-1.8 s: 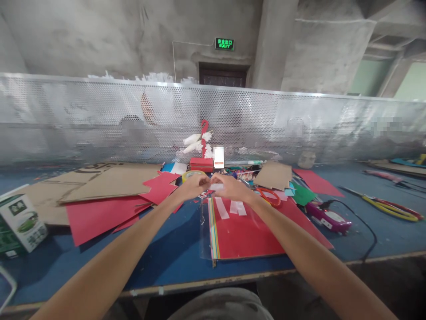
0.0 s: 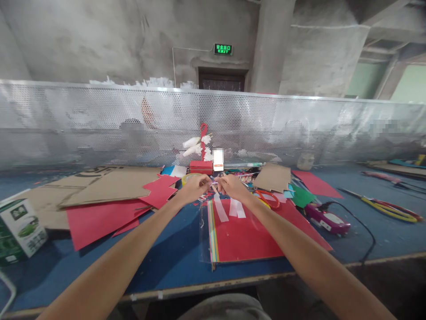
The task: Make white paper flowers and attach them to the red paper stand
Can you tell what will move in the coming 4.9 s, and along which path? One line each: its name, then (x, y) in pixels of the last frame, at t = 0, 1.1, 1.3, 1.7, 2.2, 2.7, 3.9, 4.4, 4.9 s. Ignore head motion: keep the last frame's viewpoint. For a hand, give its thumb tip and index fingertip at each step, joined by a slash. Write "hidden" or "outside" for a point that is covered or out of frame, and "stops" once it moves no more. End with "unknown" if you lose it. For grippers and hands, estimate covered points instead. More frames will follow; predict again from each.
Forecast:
white paper strip: (233, 208) (233, 208) (233, 208) (233, 208) (233, 208) (233, 208) (233, 208) (231, 204) (229, 200)
left hand: (212, 184)/(211, 187) (212, 185)/(210, 188) (212, 185)/(210, 187) (212, 184)/(210, 187) (210, 185)/(208, 186) (212, 184)/(210, 187) (207, 191)/(208, 192) (211, 200)/(219, 200) (216, 189)/(216, 187)
right hand: (215, 177)/(221, 193) (214, 186)/(214, 186) (214, 185)/(214, 186) (214, 182)/(219, 193) (217, 180)/(218, 187) (217, 176)/(225, 192) (234, 194)/(234, 195) (230, 191)/(228, 191) (223, 182)/(226, 181)

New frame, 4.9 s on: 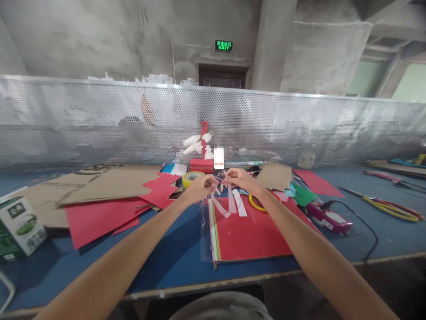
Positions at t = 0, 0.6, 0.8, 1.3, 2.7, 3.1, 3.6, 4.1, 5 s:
white paper strip: (219, 205) (216, 195) (219, 194) (221, 195) (218, 192) (218, 192) (216, 191) (215, 189) (219, 197)
white paper strip: (231, 198) (230, 191) (230, 192) (222, 197) (219, 193) (220, 193) (217, 191) (216, 190) (221, 198)
left hand: (217, 187)/(217, 186) (217, 181)/(216, 172) (218, 178)/(217, 171) (221, 179)/(216, 172) (214, 174)/(215, 172) (216, 176)/(215, 175) (211, 171)/(210, 175) (211, 171)/(209, 174) (215, 191)/(219, 186)
right hand: (224, 181)/(226, 179) (224, 173)/(224, 174) (222, 174)/(223, 174) (221, 174)/(220, 175) (213, 187)/(218, 186) (214, 185)/(216, 187) (212, 190)/(216, 190) (213, 190)/(217, 191) (216, 195)/(213, 196)

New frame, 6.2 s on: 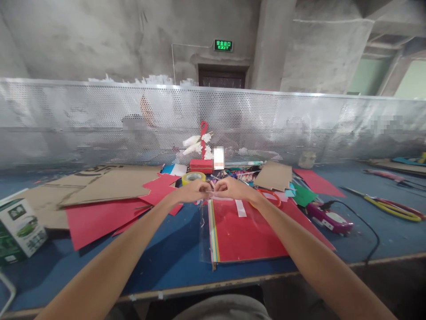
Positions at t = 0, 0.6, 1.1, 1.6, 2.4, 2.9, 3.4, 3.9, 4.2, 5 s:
white paper strip: (214, 193) (216, 190) (217, 186) (217, 187) (219, 187) (218, 186) (221, 178) (221, 178) (220, 180) (212, 185)
white paper strip: (214, 193) (217, 190) (217, 186) (218, 187) (219, 187) (219, 186) (221, 178) (221, 178) (220, 180) (215, 185)
left hand: (211, 197)/(209, 199) (214, 195)/(210, 195) (213, 196)/(213, 197) (216, 194)/(213, 193) (216, 197)/(217, 197) (217, 193)/(218, 194) (218, 189)/(216, 187) (218, 186)/(223, 179) (218, 188)/(223, 183) (212, 180)/(213, 179)
right hand: (214, 196)/(215, 195) (219, 191)/(214, 191) (216, 191)/(214, 189) (217, 186)/(217, 184) (219, 185)/(219, 184) (218, 182)/(219, 184) (218, 178)/(220, 181) (219, 175)/(220, 179) (218, 178)/(218, 179) (219, 178)/(217, 171)

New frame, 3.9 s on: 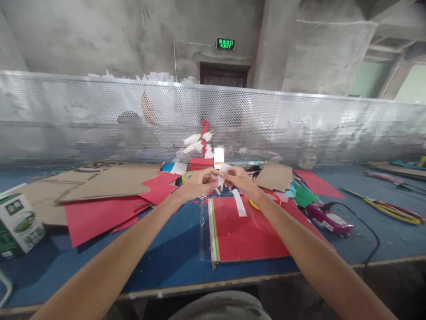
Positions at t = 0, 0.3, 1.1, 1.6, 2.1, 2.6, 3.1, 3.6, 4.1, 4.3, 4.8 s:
white paper strip: (222, 177) (221, 179) (213, 184) stops
white paper strip: (222, 177) (221, 179) (215, 184) stops
left hand: (219, 185)/(223, 178) (219, 187)/(224, 182) (213, 179)/(213, 178) (213, 179)/(213, 176) (211, 184)/(214, 183) (211, 186)/(214, 186) (213, 184)/(211, 187) (216, 179)/(212, 183) (217, 180)/(214, 183) (215, 179)/(214, 181) (212, 182)/(212, 184)
right hand: (220, 174)/(221, 178) (218, 177)/(218, 178) (220, 177)/(218, 170) (213, 187)/(213, 184) (215, 186)/(216, 187) (215, 188)/(216, 188) (212, 193)/(212, 184) (215, 182)/(214, 181) (216, 179)/(215, 181) stops

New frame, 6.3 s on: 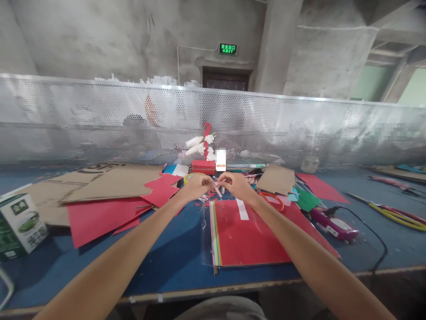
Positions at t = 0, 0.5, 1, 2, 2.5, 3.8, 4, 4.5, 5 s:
white paper strip: (242, 210) (242, 210) (242, 210) (242, 210) (242, 210) (222, 186) (219, 187) (217, 190) (214, 191)
left hand: (217, 184)/(214, 191) (217, 184)/(216, 187) (215, 182)/(213, 186) (212, 183)/(211, 186) (197, 188)/(196, 187) (218, 186)/(216, 177) (219, 185)/(215, 175) (217, 183)/(214, 175) (215, 182)/(212, 175)
right hand: (218, 183)/(219, 185) (218, 177)/(225, 192) (220, 179)/(220, 184) (219, 180)/(219, 187) (228, 181)/(229, 187) (217, 180)/(218, 173) stops

